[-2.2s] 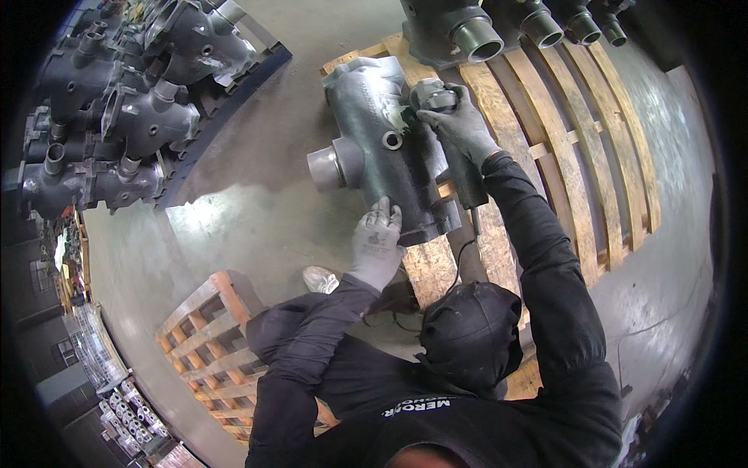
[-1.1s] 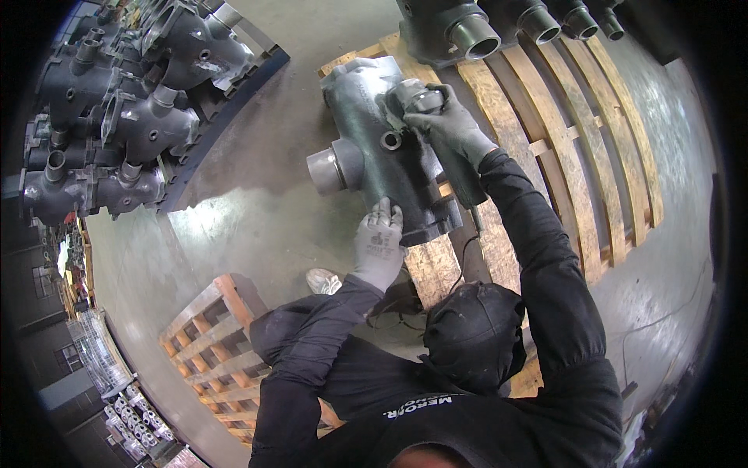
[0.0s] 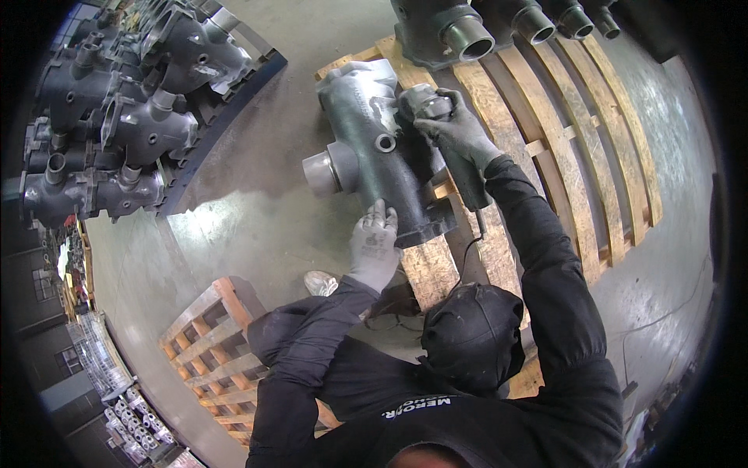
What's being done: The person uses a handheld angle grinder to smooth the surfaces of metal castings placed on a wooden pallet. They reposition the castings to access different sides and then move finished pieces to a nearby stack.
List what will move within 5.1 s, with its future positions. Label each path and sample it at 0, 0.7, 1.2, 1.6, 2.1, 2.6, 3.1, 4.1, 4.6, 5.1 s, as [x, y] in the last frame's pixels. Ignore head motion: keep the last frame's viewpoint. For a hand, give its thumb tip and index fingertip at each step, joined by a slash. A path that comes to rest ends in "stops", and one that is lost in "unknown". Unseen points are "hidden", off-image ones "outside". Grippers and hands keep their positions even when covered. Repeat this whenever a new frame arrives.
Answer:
corded angle grinder: [450, 146] [447, 150] [442, 157] [448, 159] [452, 165] [448, 158] [448, 140] [449, 153] [441, 135] [502, 182]
left hand: [397, 250]/[389, 208] [398, 250]/[389, 209] [397, 250]/[389, 208] [397, 250]/[388, 208] [397, 251]/[388, 208] [397, 250]/[389, 208] [397, 250]/[389, 208] [398, 248]/[390, 208] [397, 249]/[390, 209] [387, 179]/[371, 156]
right hand: [418, 125]/[440, 94] [417, 129]/[439, 98] [406, 139]/[425, 101] [419, 139]/[440, 104] [418, 150]/[435, 110] [417, 139]/[435, 103] [415, 118]/[434, 93] [421, 137]/[434, 103] [405, 114]/[425, 83] [488, 161]/[513, 137]

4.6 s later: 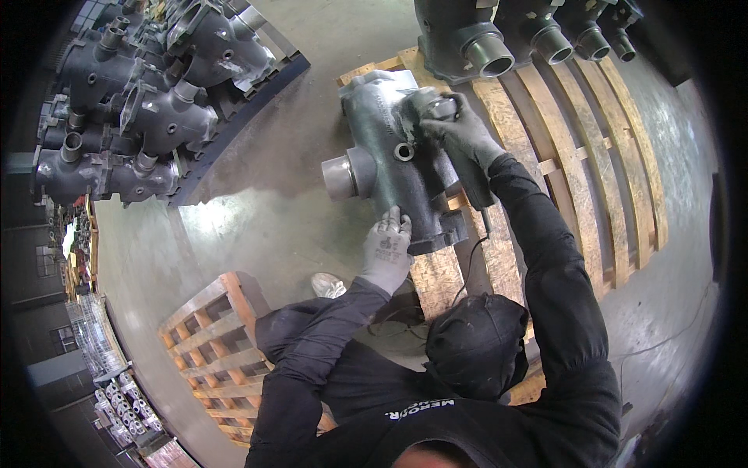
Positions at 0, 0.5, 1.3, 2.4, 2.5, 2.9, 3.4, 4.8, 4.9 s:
corded angle grinder: [458, 147] [515, 197] [556, 255] outside outside outside outside stops
left hand: [407, 256]/[403, 216] [403, 187]/[388, 164] [433, 189]/[427, 166] [231, 335]/[238, 336] [226, 354]/[229, 347] [208, 377]/[210, 369] [203, 374]/[203, 367] [211, 169]/[220, 179] [236, 155]/[243, 162]
right hand: [424, 124]/[445, 96] [501, 176]/[527, 155] [559, 236]/[588, 232] outside outside outside outside [356, 332]/[383, 340] [367, 301]/[387, 308]

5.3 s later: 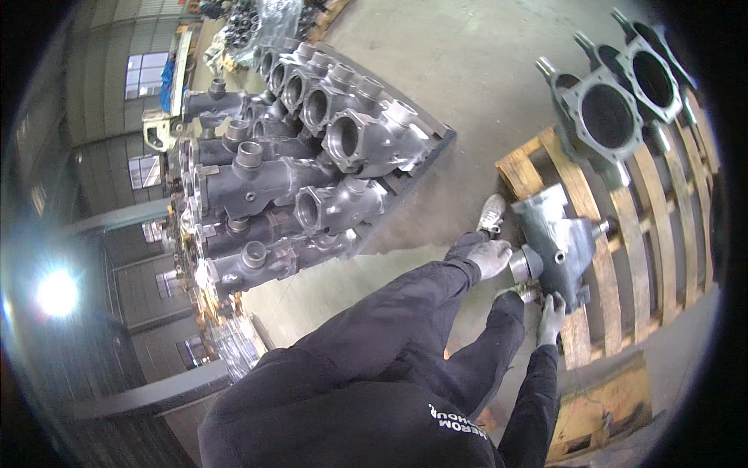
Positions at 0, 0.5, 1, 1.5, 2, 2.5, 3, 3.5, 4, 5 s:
gray metal casting with ground surface: [557, 248] [557, 248] [557, 250] [557, 290] [560, 322] [564, 317] [578, 330] [554, 316] [493, 309] [302, 196]
left hand: [509, 251]/[506, 247] [535, 206]/[525, 192] [536, 215]/[532, 197] [517, 275]/[514, 272] [543, 347]/[541, 339] [586, 323]/[577, 327] [624, 264]/[616, 264] [568, 246]/[569, 250] [416, 256]/[426, 252] [284, 232]/[289, 229]
right hand: [550, 297]/[555, 294] [515, 282]/[499, 271] [517, 277]/[513, 266] [537, 337]/[528, 333] [563, 357]/[548, 357] [584, 353]/[573, 356] [559, 349]/[559, 351] [570, 358]/[574, 358] [573, 307]/[581, 299] [369, 130]/[373, 140]

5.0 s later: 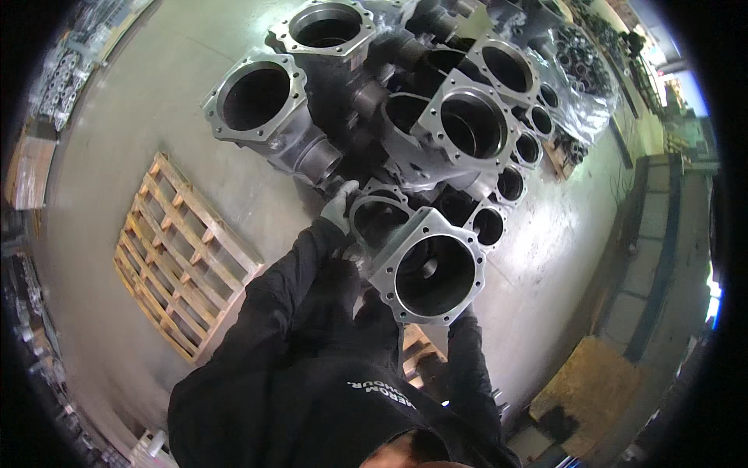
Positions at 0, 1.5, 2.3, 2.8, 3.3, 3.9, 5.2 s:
gray metal casting with ground surface: [418, 255] [396, 210] [393, 199] stops
left hand: [357, 192]/[361, 194] [308, 162]/[329, 164] [327, 249]/[329, 249] [366, 288]/[362, 287] [295, 267]/[291, 262] [310, 311]/[311, 308] [338, 325]/[336, 317]
right hand: [455, 273]/[445, 268] [437, 220]/[428, 228] [377, 395]/[380, 395] [313, 413]/[309, 412] [304, 417]/[300, 418] [283, 428]/[283, 427] [266, 421]/[265, 419]

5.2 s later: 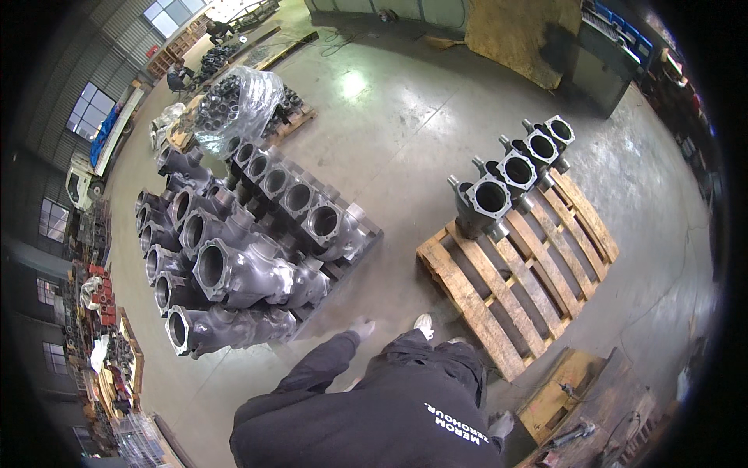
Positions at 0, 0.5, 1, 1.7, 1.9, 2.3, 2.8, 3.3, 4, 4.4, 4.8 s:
left hand: [373, 323]/[371, 323] [377, 188]/[350, 134] unknown
right hand: [507, 411]/[506, 411] [514, 398]/[514, 398] [523, 394]/[526, 394] [522, 394]/[517, 395] [521, 403]/[519, 400] [510, 405]/[512, 405] [509, 392]/[512, 392] [500, 361]/[503, 361] [500, 214]/[518, 220] [505, 219]/[514, 218] [507, 213]/[514, 214]

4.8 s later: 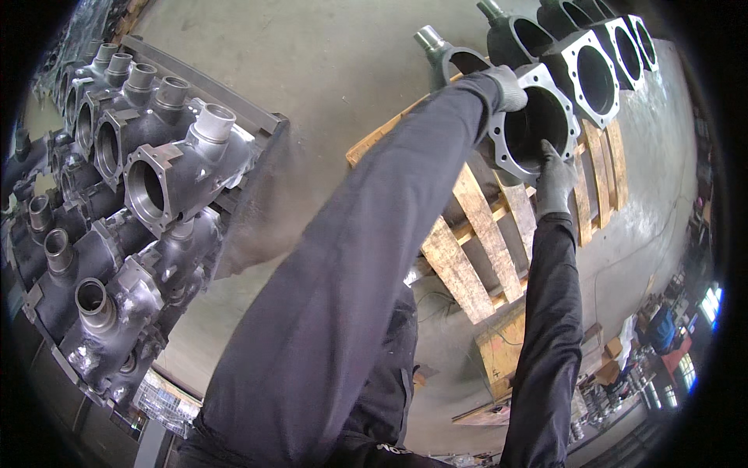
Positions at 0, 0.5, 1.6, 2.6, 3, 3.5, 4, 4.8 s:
gray metal casting with pale filler patches: [518, 121] [460, 171] [425, 195] [435, 191] [433, 193] [445, 206] [439, 196] [439, 240]
left hand: [512, 101]/[503, 93] [434, 195]/[442, 149] [431, 260]/[428, 252] [463, 240]/[464, 235] [470, 249]/[471, 243] [443, 288]/[445, 282] [414, 102]/[386, 104] [367, 202]/[346, 210]
right hand: [543, 140]/[552, 141] [487, 228]/[496, 206] [470, 252]/[473, 226] [476, 202]/[476, 193] [488, 230]/[482, 206] [483, 244]/[479, 220] [485, 251]/[484, 226] [513, 259]/[520, 244]

